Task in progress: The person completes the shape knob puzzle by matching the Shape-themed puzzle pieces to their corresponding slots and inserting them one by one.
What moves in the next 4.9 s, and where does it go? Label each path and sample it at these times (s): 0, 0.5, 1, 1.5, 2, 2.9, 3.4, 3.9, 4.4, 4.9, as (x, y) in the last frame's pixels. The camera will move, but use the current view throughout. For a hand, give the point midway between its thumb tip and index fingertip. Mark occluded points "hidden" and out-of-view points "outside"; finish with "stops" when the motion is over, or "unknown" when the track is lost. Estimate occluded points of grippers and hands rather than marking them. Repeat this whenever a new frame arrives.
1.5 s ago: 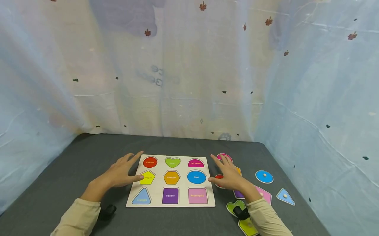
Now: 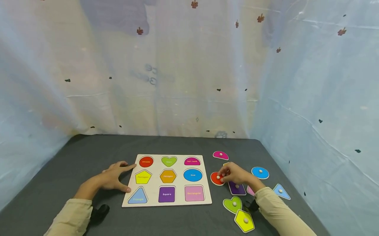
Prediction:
red circle puzzle piece: (217, 178) (217, 176) (211, 171) (201, 167) (191, 165) (172, 163) (161, 162) (152, 161) (146, 160) (145, 161)
right hand: (217, 180) (215, 177) (209, 171) (199, 168) (188, 165) (169, 164) (159, 162) (150, 161) (145, 160) (143, 162)

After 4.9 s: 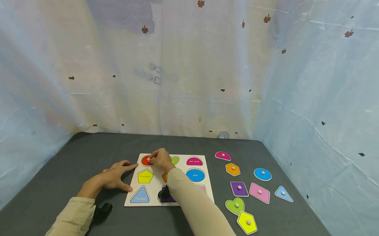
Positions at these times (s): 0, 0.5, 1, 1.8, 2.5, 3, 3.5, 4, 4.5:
right hand: (145, 161) (146, 162) (146, 160) (158, 160) (178, 159) (195, 167) (213, 178) (227, 194) (235, 207)

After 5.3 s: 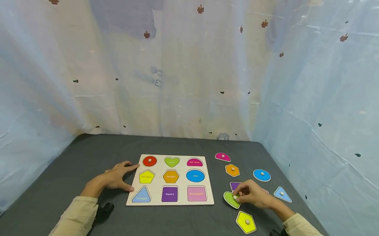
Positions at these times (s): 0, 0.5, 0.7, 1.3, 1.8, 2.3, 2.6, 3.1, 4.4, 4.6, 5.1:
green heart puzzle piece: (232, 199) (227, 186) (223, 182) (207, 171) (194, 165) (184, 162) (180, 161) (175, 161) (171, 161) stops
right hand: (232, 200) (227, 186) (223, 183) (206, 172) (194, 166) (183, 162) (178, 161) (174, 161) (170, 162) stops

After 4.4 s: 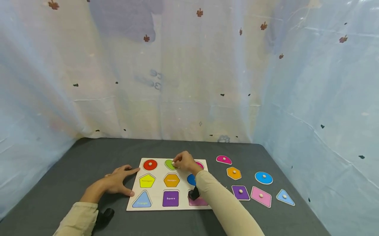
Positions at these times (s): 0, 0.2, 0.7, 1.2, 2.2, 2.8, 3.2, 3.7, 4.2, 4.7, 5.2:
right hand: (170, 165) (170, 166) (170, 165) (171, 162) (190, 162) (202, 161) (208, 159) (217, 155) (222, 158) stops

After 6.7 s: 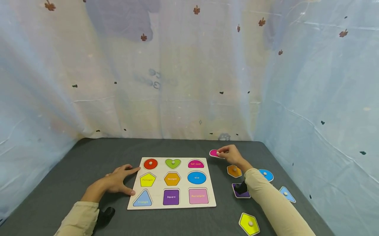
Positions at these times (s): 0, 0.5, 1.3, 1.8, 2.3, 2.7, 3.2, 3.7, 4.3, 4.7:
magenta semicircle puzzle piece: (217, 153) (213, 155) (202, 158) (198, 160) (195, 162) stops
right hand: (215, 154) (211, 155) (201, 159) (196, 161) (194, 162) (193, 163) (193, 164) (193, 164) (197, 161) (199, 161)

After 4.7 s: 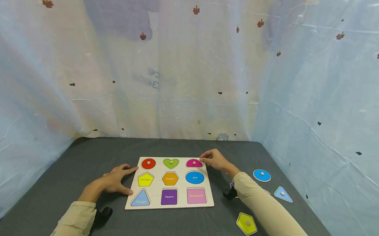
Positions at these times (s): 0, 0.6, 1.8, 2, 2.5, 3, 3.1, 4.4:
yellow pentagon puzzle piece: (247, 224) (247, 224) (247, 224) (247, 224) (247, 224) (247, 224) (247, 224) (208, 190)
right hand: (198, 160) (203, 167) (221, 189) (226, 194) (241, 217) (246, 227) (246, 227) (205, 192)

